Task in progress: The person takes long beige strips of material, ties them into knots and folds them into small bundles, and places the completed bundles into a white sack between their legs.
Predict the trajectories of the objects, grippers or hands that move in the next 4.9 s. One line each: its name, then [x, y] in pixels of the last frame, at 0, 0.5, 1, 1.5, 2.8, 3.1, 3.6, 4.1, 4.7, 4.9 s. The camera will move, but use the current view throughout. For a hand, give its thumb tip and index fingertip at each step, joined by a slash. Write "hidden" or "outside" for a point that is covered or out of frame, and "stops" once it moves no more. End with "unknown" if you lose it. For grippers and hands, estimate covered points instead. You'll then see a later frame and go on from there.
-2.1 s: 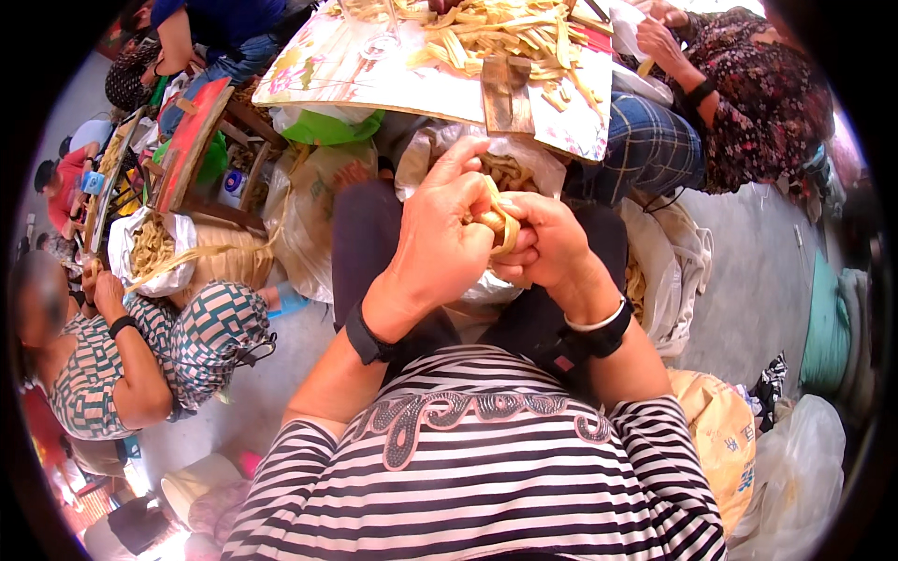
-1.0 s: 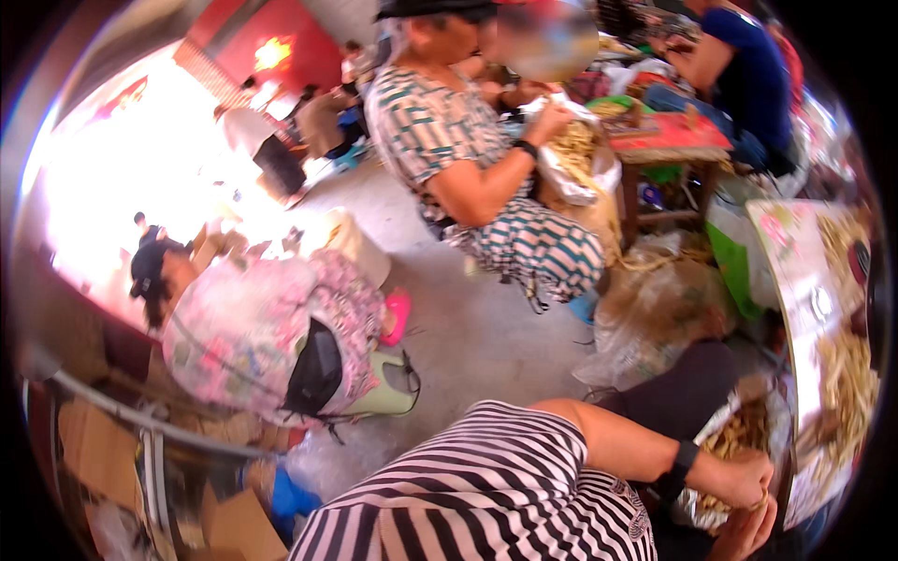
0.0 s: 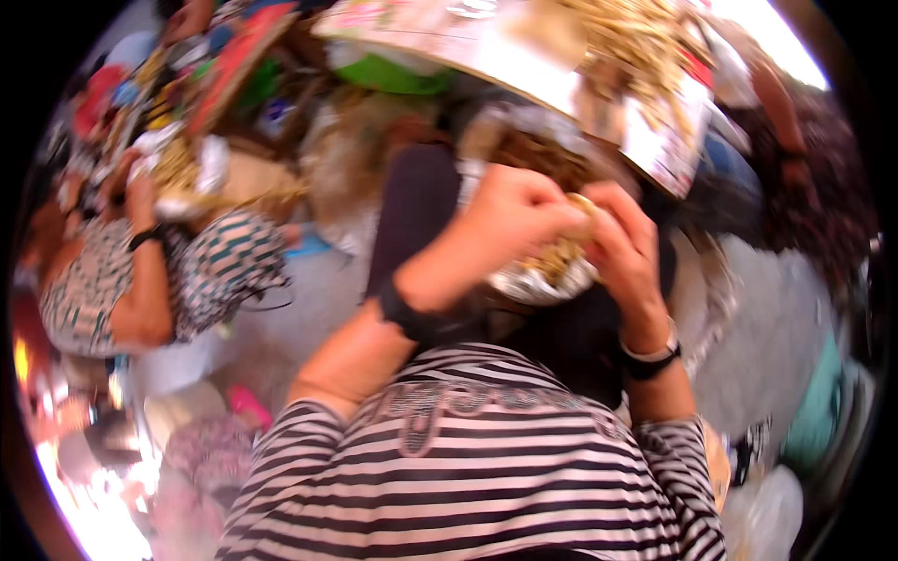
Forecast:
long beige strip: [581, 209] [593, 219] [579, 216] [623, 121] [606, 111] [666, 77] [582, 194] [555, 224] [580, 216] [592, 251]
left hand: [581, 215]/[572, 226] [586, 201]/[566, 226] [555, 213]/[533, 213] [593, 118]/[587, 104] outside/[551, 7] unknown
right hand: [592, 214]/[580, 210] [618, 232]/[619, 229] [617, 232]/[615, 237] [658, 140]/[657, 137] [628, 129]/[620, 139] [748, 157]/[708, 159] [578, 201]/[563, 221] [572, 239]/[568, 232] [597, 229]/[579, 216] [632, 259]/[618, 266]

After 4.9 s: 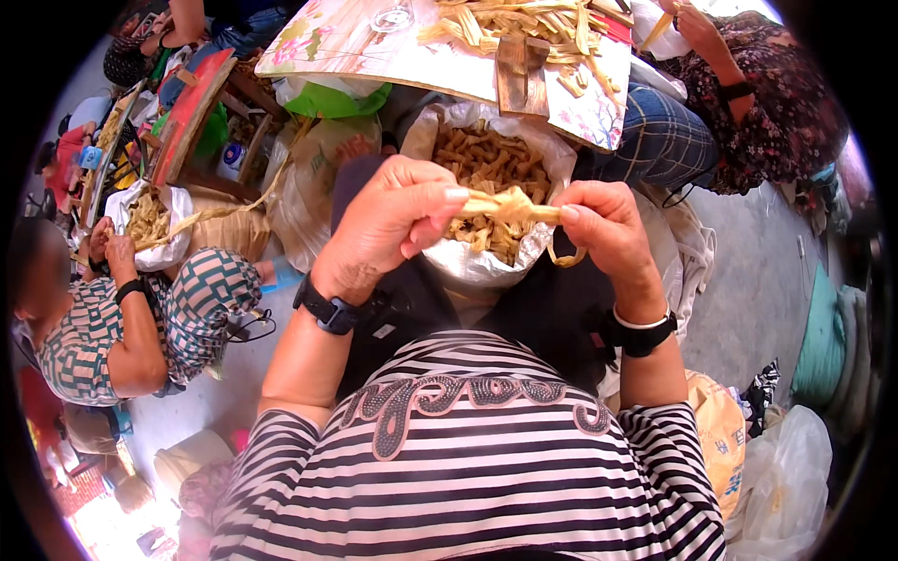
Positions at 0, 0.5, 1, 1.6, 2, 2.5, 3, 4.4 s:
long beige strip: [514, 208] [519, 220] [528, 84] [467, 138] [472, 136] [502, 201] [501, 199] [518, 162]
left hand: [458, 183]/[438, 221] [495, 236]/[483, 226] [499, 82]/[493, 80] [405, 71]/[437, 88] [464, 129]/[467, 90] [488, 192]/[487, 185] [483, 176]/[479, 175] [497, 152]/[473, 185]
right hand: [560, 207]/[551, 219] [540, 212]/[546, 217] [556, 86]/[555, 99] [486, 145]/[482, 167] [491, 182]/[461, 155] [504, 179]/[507, 202] [522, 202]/[499, 201] [547, 160]/[545, 167]

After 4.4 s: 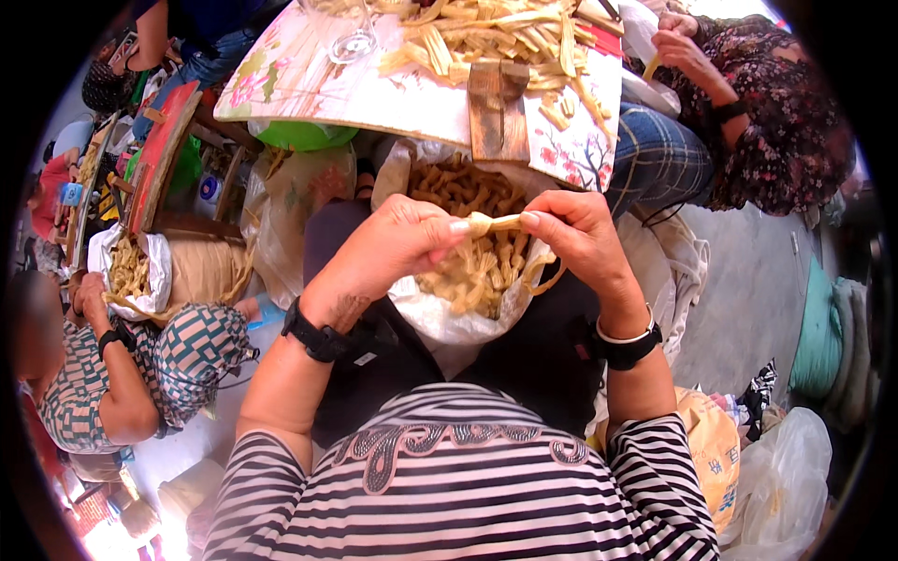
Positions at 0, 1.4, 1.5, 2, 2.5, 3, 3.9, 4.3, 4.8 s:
long beige strip: hidden hidden [727, 391] [402, 199] [498, 193] [503, 270] [507, 210] [493, 223] [495, 261]
left hand: [469, 218]/[443, 257] [498, 270]/[499, 209] [512, 283]/[515, 166] [256, 94]/[318, 105] [516, 192]/[518, 148] [478, 245]/[475, 236] [504, 236]/[483, 223] [508, 236]/[487, 266] [457, 255]/[432, 288]

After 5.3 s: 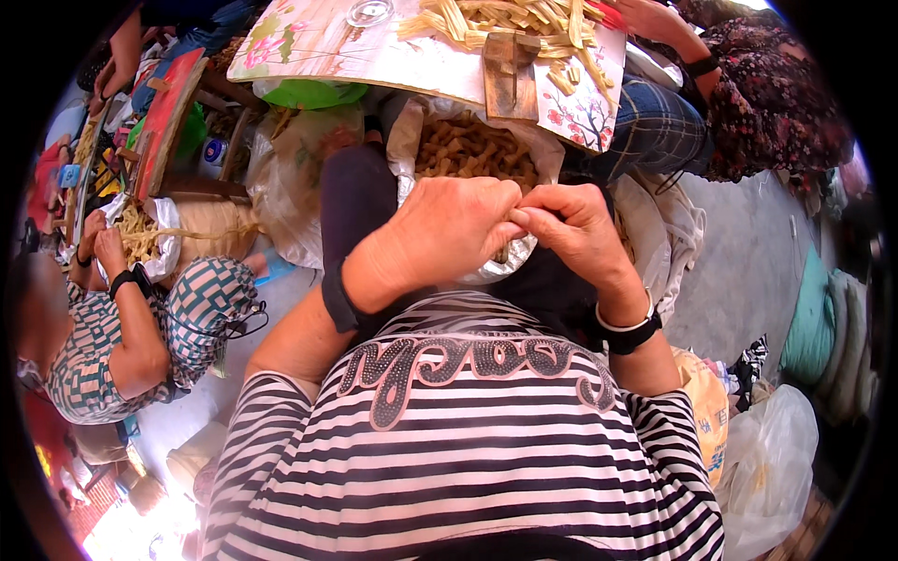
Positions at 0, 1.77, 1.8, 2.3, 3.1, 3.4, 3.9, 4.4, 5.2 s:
long beige strip: [514, 215] [497, 159] [501, 179] [518, 214] [519, 180] [521, 200] [519, 159] [512, 85] [464, 157]
left hand: [513, 233]/[505, 213] [456, 131]/[476, 107] [476, 145]/[492, 116] [495, 193]/[503, 185] [515, 189]/[489, 204] [487, 192]/[465, 220] [498, 161]/[491, 148] [493, 89]/[481, 81] [422, 94]/[456, 113]
right hand: [519, 216]/[521, 217] [505, 198]/[493, 182] [499, 198]/[494, 177] [523, 187]/[531, 206] [542, 179]/[522, 178] [563, 199]/[555, 206] [541, 159]/[540, 165] [540, 83]/[543, 87] [477, 162]/[469, 177]

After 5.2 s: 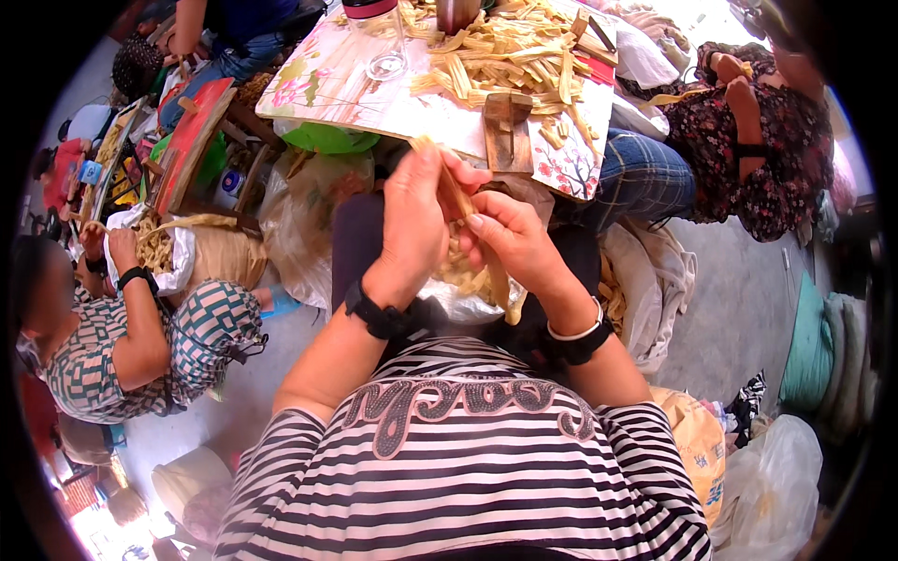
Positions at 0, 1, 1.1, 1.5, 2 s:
long beige strip: [462, 205] [499, 217] [501, 227] [499, 263] [505, 244]
left hand: [428, 148]/[456, 165] [475, 238]/[497, 220] [477, 235]/[485, 224] [485, 249]/[482, 246] [495, 259]/[483, 248]
right hand: [473, 209]/[466, 223] [498, 221]/[496, 237] [509, 224]/[509, 242] [512, 255]/[498, 253] [528, 241]/[501, 231]

